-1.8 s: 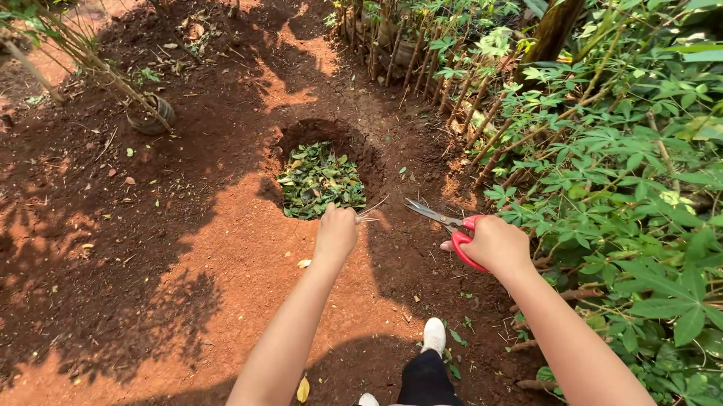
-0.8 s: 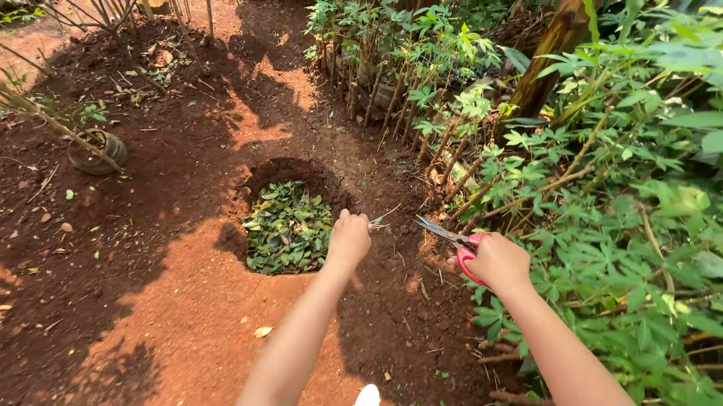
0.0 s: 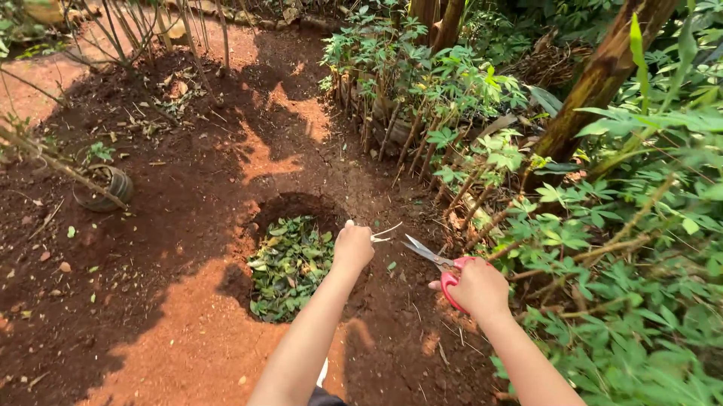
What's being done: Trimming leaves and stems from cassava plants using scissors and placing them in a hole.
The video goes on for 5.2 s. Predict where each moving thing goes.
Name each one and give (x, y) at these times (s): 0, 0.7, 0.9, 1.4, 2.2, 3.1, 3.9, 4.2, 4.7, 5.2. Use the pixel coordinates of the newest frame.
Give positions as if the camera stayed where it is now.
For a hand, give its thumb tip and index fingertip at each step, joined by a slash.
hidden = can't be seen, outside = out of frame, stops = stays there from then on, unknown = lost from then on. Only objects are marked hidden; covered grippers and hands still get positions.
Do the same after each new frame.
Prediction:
red-handled scissors: (444, 265) (377, 202) (373, 203) (372, 215) (377, 204) (376, 209) (370, 210) (385, 217) (379, 224) (374, 230)
small bunch of thin stems: (378, 236) (361, 204) (359, 203) (355, 207) (353, 204) hidden hidden hidden hidden hidden
left hand: (366, 244)/(364, 242) (350, 203)/(347, 201) (351, 203)/(347, 201) (347, 206)/(344, 203) (342, 198)/(342, 198) (352, 205)/(350, 205) (348, 205)/(347, 205) (345, 208)/(343, 207) (321, 209)/(318, 206) (324, 212)/(312, 208)
right hand: (432, 282)/(461, 268) (391, 207)/(399, 194) (385, 206)/(393, 200) (390, 218)/(394, 221) (390, 206)/(400, 202) (392, 212)/(398, 212) (385, 214)/(392, 214) (371, 216)/(378, 220) (392, 226)/(397, 229) (384, 232)/(388, 235)

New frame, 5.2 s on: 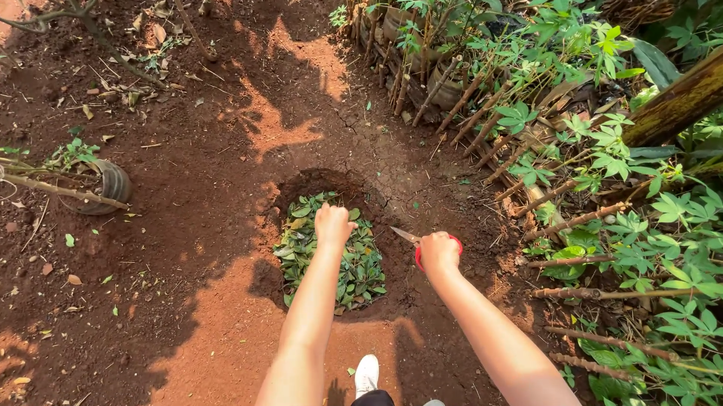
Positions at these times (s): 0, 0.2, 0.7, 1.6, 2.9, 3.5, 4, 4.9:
red-handled scissors: (418, 241) (421, 243) (447, 256) (615, 400) outside outside outside outside
left hand: (355, 226)/(339, 222) (343, 229)/(356, 201) (388, 251)/(380, 213) (521, 354)/(524, 301) outside outside outside outside
right hand: (432, 245)/(436, 248) (434, 251)/(437, 253) (442, 265)/(470, 258) outside outside outside outside outside

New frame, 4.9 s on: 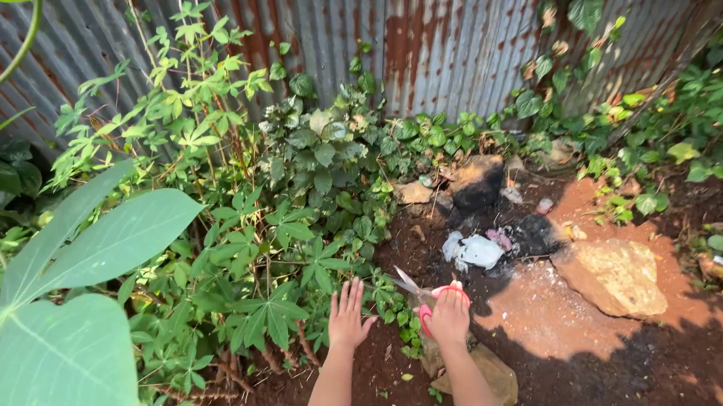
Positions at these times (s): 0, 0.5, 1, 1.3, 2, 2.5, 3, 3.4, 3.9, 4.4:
red-handled scissors: (425, 295) (423, 255) (431, 232) (433, 234) (412, 196) (393, 176) (378, 169) (355, 154) (333, 141) (314, 136)
left hand: (375, 315)/(360, 280) (375, 283)/(359, 254) (389, 274)/(365, 252) (392, 277)/(367, 259) (375, 210)/(351, 197) (347, 185)/(326, 167) (321, 171)/(311, 163) (307, 164)/(304, 163) (285, 152)/(281, 150) (269, 138)/(264, 131)
right hand: (425, 308)/(448, 291) (423, 265)/(443, 249) (435, 242)/(448, 224) (441, 244)/(447, 224) (418, 207)/(426, 189) (398, 187)/(405, 171) (384, 178)/(390, 165) (355, 162)/(366, 154) (329, 144)/(340, 147) (309, 136)/(324, 144)

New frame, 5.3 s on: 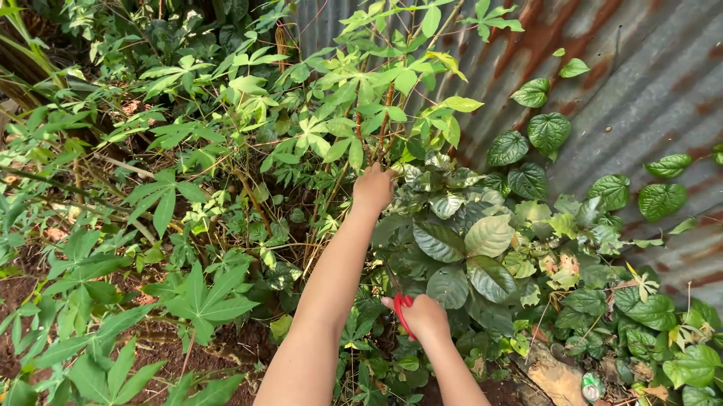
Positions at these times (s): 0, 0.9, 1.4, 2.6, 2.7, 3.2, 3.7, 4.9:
red-handled scissors: (399, 298) (399, 280) (363, 261) (349, 327) (349, 334) (354, 331) (361, 321) (371, 298)
long dry branching twig: hidden (335, 237) (305, 277) (306, 286) (307, 281) (321, 266) (329, 258) (304, 267)
left hand: (392, 185)/(394, 174) (327, 235)/(324, 237) (288, 278)/(286, 279) (292, 309)/(293, 303) (293, 309)/(296, 305) (304, 301)/(304, 295) (315, 290)/(314, 290) (266, 316)/(264, 315)
right hand: (382, 300)/(412, 328) (384, 300)/(426, 289) (357, 292)/(395, 273) (341, 346)/(376, 332) (348, 343)/(372, 336) (341, 335)/(372, 336) (348, 327)/(377, 329) (357, 323)/(405, 310)

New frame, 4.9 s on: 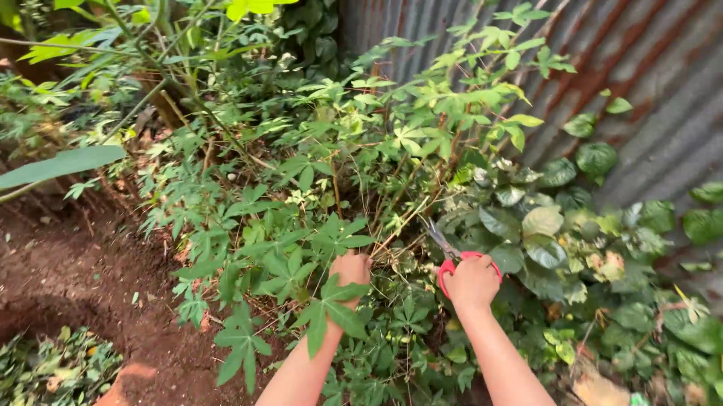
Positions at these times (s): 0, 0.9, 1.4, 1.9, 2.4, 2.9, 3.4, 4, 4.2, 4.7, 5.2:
red-handled scissors: (451, 255) (468, 299) (453, 369) outside outside outside outside outside outside outside outside
long dry branching twig: (401, 228) (431, 246) (425, 294) (385, 391) outside (156, 403) (9, 404) outside outside outside outside
left hand: (370, 260)/(365, 261) (371, 288)/(367, 285) (345, 342)/(348, 336) outside outside outside outside outside outside outside outside
right hand: (439, 272)/(477, 266) (446, 311)/(490, 324) (428, 381)/(474, 400) outside outside outside outside outside/(11, 402) outside outside outside

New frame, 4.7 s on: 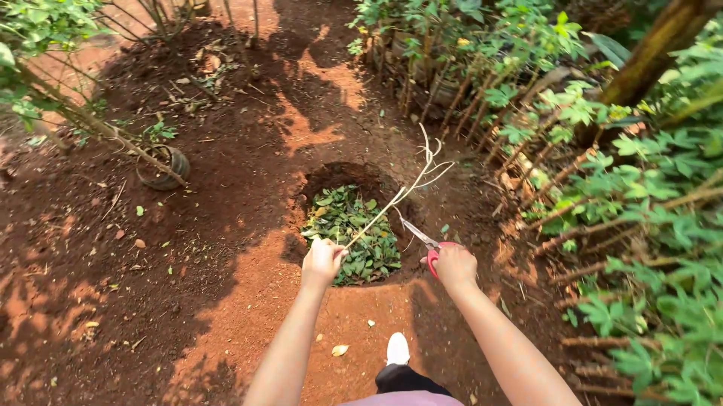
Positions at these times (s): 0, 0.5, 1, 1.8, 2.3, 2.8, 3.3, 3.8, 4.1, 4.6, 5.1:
red-handled scissors: (432, 245) (441, 201) (414, 177) (408, 167) (385, 163) (382, 165) (371, 160) (376, 152) (374, 149) (385, 143) (388, 154)
long dry branching twig: (396, 200) (370, 188) (372, 175) (333, 180) (318, 176) (324, 155) (332, 149) (328, 140) (322, 145) (310, 144) (306, 152)
left hand: (347, 252)/(342, 250) (328, 237)/(327, 236) (338, 226)/(336, 226) (262, 203)/(264, 197) (246, 186)/(249, 182) (291, 184)/(300, 163) (306, 155)/(320, 128) (316, 151)/(316, 132) (312, 144)/(313, 139) (296, 148)/(300, 143) (292, 156)/(295, 152)
right hand: (422, 259)/(449, 261) (434, 217)/(463, 201) (420, 189)/(434, 171) (418, 172)/(428, 163) (396, 163)/(403, 160) (394, 164)/(402, 161) (379, 168)/(390, 157) (385, 164)/(394, 148) (384, 162)/(393, 146) (391, 158)/(404, 143) (399, 159)/(409, 154)

